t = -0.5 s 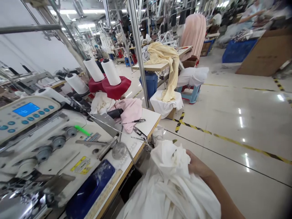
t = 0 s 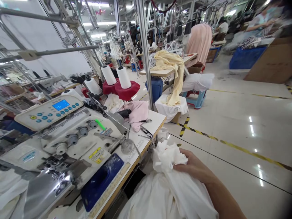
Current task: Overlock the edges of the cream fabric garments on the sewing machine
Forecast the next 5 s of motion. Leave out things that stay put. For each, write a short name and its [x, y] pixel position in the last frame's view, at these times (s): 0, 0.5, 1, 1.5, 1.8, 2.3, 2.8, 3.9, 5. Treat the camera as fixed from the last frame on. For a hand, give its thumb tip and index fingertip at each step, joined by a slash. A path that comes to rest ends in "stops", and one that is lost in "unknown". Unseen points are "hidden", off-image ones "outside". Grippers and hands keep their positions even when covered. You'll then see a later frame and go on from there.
cream fabric garment: [9, 192] [9, 192] [9, 192] [9, 192] [9, 192] [9, 192] [9, 192] outside outside
bundle of cream garments: [167, 186] [155, 201] outside outside [153, 209] [162, 200] [163, 204] outside outside
right hand: [172, 166]/[167, 155] [151, 181]/[150, 173] [133, 205]/[135, 195] [137, 191]/[141, 191] unknown

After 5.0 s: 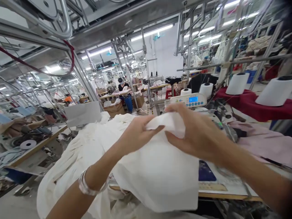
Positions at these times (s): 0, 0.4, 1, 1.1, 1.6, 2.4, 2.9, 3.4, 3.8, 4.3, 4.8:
cream fabric garment: [157, 164] [149, 181] [157, 178] [156, 179] [140, 174] [133, 177] [149, 183] [151, 185] [150, 182] [153, 180] [150, 179]
left hand: [163, 128]/[163, 131] [144, 147]/[143, 150] [148, 134]/[139, 143] [148, 137]/[138, 146] [163, 151]/[169, 144] [170, 152]/[171, 145] [151, 166]/[149, 160] [147, 156]/[145, 165] [149, 142]/[143, 151] [152, 166]/[148, 159] [144, 155]/[147, 158]
right hand: [168, 131]/[165, 116] [173, 149]/[171, 155] [181, 140]/[180, 145] [181, 142]/[180, 151] [177, 145]/[180, 148] [180, 156]/[180, 158] [173, 166]/[174, 170] [173, 164]/[173, 170] [173, 160]/[174, 166] [174, 161]/[174, 167] [173, 160]/[176, 169]

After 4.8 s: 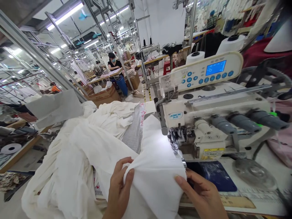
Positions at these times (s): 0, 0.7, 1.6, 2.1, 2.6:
cream fabric garment: [148, 170] [148, 170] [143, 162] [148, 162] [143, 162]
left hand: [132, 169]/[138, 168] [131, 151]/[137, 151] [131, 133]/[132, 138] [133, 173]/[136, 172] [125, 160]/[127, 159]
right hand: [176, 176]/[179, 188] [178, 177]/[179, 182] [177, 176]/[178, 179] [178, 174]/[179, 178] [177, 176]/[182, 183]

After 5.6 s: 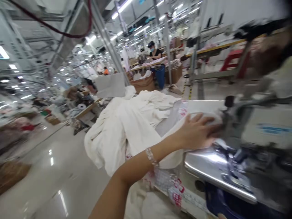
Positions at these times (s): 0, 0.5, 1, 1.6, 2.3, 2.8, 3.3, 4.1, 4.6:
cream fabric garment: [144, 134] [142, 140] [123, 145] [112, 145] [131, 173] [125, 167] [122, 164] outside outside
left hand: [216, 135]/[221, 127] [127, 139]/[124, 133] [101, 121]/[101, 131] [83, 64]/[86, 71] [64, 72]/[72, 75] unknown

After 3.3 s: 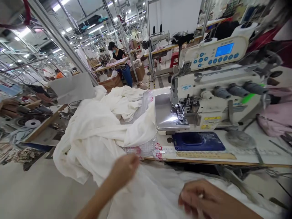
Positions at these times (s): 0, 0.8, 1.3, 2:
cream fabric garment: [112, 152] [159, 166] [155, 147] [156, 138]
left hand: [133, 160]/[134, 164] [154, 134]/[147, 137] [134, 108]/[128, 116] [152, 117]/[158, 113]
right hand: [179, 184]/[183, 200] [196, 127]/[201, 122] [234, 111]/[237, 123] [184, 118]/[186, 122]

